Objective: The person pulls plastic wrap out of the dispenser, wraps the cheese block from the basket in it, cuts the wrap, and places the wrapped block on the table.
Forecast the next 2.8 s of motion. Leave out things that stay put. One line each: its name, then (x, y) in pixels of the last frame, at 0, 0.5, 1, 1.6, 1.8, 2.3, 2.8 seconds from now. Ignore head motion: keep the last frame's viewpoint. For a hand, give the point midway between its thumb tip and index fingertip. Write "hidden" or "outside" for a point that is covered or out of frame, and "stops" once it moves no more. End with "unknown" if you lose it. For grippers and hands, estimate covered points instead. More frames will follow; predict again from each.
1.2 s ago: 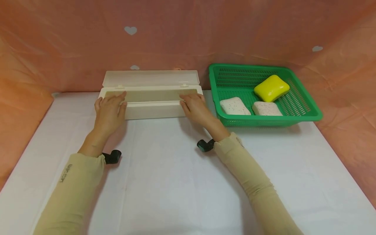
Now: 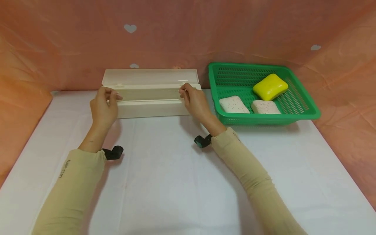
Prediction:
clear plastic wrap sheet: (150, 97) (148, 94) (148, 92) (146, 91) (146, 90) (147, 89) (143, 84)
left hand: (111, 92) (109, 87) (108, 84) (105, 82) (104, 81) (100, 79) (91, 76)
right hand: (178, 91) (178, 87) (179, 83) (180, 81) (181, 80) (183, 77) (183, 72)

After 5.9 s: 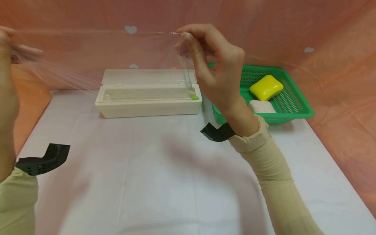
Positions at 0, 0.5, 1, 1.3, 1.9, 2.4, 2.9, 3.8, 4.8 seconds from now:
clear plastic wrap sheet: (120, 59) (124, 81) (133, 107) (142, 120) (146, 134) (148, 139) (150, 142) (151, 147) (153, 150)
right hand: (180, 34) (178, 68) (179, 108) (181, 135) (183, 156) (185, 167) (187, 175) (185, 166) (197, 124)

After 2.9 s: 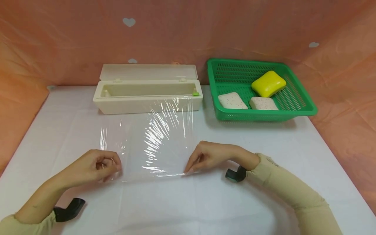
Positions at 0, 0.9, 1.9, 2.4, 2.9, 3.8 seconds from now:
clear plastic wrap sheet: (149, 140) (151, 145) (153, 147) stops
left hand: (116, 171) (106, 169) (106, 128) (110, 132) (110, 134) (111, 136)
right hand: (187, 174) (186, 164) (198, 122) (212, 100) (221, 91) (227, 95)

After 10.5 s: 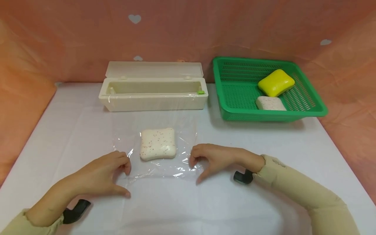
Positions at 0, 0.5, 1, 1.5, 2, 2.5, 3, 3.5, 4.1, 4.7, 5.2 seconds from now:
clear plastic wrap sheet: (156, 145) (156, 144) (155, 139) (155, 135) (155, 135) (156, 135) (156, 136) (156, 135) (156, 135) (156, 135) (156, 131)
left hand: (126, 186) (120, 180) (116, 172) (116, 156) (117, 150) (120, 151) (117, 145) (127, 142) (144, 155) (146, 153) (145, 144)

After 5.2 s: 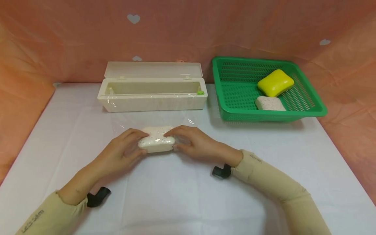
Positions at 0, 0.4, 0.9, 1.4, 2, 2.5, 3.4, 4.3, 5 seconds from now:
clear plastic wrap sheet: (155, 132) (155, 127) (156, 119) (156, 115) stops
white speckled cheese block: (157, 139) (156, 134) (157, 122) (157, 117) stops
left hand: (145, 144) (143, 137) (139, 120) (137, 112) (138, 109) (128, 119) (112, 119) (130, 90) (161, 88)
right hand: (168, 141) (167, 129) (170, 117) (170, 112) (172, 111) (178, 114) (189, 112) (195, 95) (197, 93)

